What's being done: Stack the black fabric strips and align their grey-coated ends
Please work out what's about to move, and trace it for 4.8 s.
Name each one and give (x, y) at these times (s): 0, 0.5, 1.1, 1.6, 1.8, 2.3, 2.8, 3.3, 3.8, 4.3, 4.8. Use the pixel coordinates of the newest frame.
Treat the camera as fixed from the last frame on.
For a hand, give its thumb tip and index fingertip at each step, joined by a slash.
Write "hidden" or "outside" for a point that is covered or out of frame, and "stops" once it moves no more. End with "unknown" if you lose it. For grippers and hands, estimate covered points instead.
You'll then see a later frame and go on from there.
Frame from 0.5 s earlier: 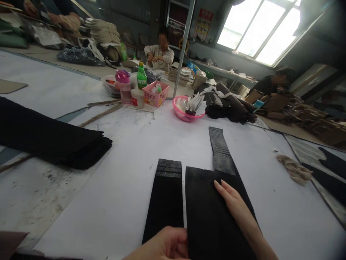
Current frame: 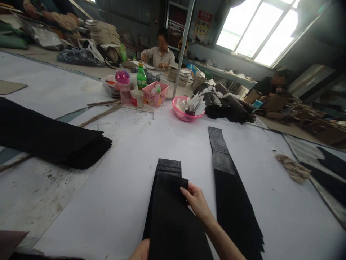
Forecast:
black fabric strip with grey-coated end: (174, 227) (165, 221) (165, 213) (165, 212) (166, 212) stops
right hand: (182, 186)/(177, 185) (177, 182)/(180, 191) (178, 180)/(181, 190) (177, 180)/(183, 189) (177, 180)/(182, 189) (177, 180)/(182, 188) (177, 180)/(182, 188) (178, 181)/(182, 187) stops

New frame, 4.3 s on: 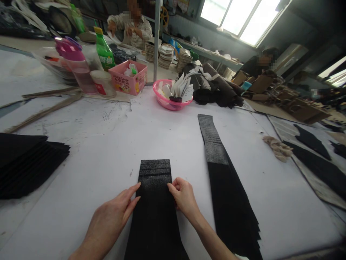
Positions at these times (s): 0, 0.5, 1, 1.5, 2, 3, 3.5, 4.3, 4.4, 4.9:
black fabric strip with grey-coated end: (154, 225) (155, 227) (155, 231) (154, 234) (153, 239) stops
left hand: (136, 197)/(140, 185) (137, 195)/(141, 185) (141, 191)/(140, 186) (141, 187)/(139, 189) (141, 185)/(139, 189) (145, 182)/(146, 184) (144, 187)/(154, 182) (145, 184)/(151, 183) (144, 182)/(147, 182) (143, 182)/(148, 178)
right hand: (170, 183)/(173, 191) (170, 184)/(172, 190) (170, 184)/(172, 190) (171, 184)/(175, 188) (165, 186)/(164, 188) (162, 182)/(161, 179) (170, 181)/(169, 180) (157, 181)/(158, 177) (157, 181)/(158, 178) (157, 182)/(155, 178)

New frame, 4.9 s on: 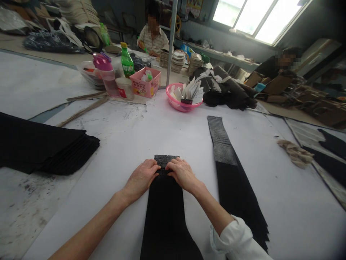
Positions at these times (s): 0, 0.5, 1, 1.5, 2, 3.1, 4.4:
black fabric strip with grey-coated end: (166, 220) (166, 219) (165, 219) (166, 215) (167, 211) (167, 217) (169, 219)
left hand: (157, 173)/(161, 170) (158, 172)/(159, 175) (157, 175)/(158, 178) (157, 177)/(162, 172) (155, 177)/(160, 172) (159, 179)/(168, 171) (166, 180)/(176, 172)
right hand: (169, 175)/(167, 171) (169, 173)/(163, 171) (168, 174)/(162, 172) (167, 176)/(163, 173) (167, 176)/(163, 172) (172, 175)/(170, 175) (181, 175)/(179, 174)

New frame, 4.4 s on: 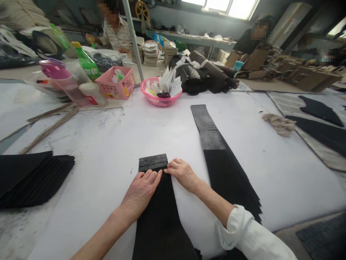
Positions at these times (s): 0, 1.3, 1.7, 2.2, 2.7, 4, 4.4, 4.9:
black fabric strip with grey-coated end: (159, 220) (160, 219) (158, 220) (156, 220) (156, 224) (149, 255) outside (141, 243)
left hand: (152, 182)/(162, 171) (156, 180)/(165, 171) (156, 180)/(164, 171) (142, 185)/(150, 174) (134, 187)/(143, 177) (139, 196)/(140, 199) (138, 200)/(139, 204) (130, 204)/(124, 210)
right hand: (167, 172)/(165, 172) (172, 172)/(167, 171) (174, 172)/(164, 169) (173, 175)/(164, 169) (166, 171)/(162, 169) (146, 191)/(145, 196) (150, 198)/(156, 199) (160, 195)/(167, 200)

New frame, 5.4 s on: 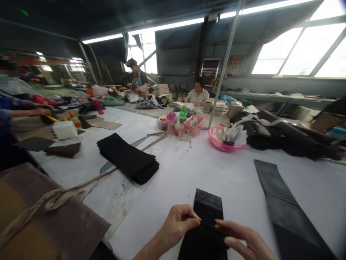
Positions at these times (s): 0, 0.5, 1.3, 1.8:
black fabric strip with grey-coated end: (204, 246) (206, 257) outside (213, 240)
left hand: (200, 220)/(197, 224) (205, 229)/(210, 232) (209, 215)/(211, 211) (213, 229)/(214, 220)
right hand: (216, 232)/(210, 221) (209, 209)/(213, 220) (226, 218)/(226, 222) (231, 208)/(228, 214)

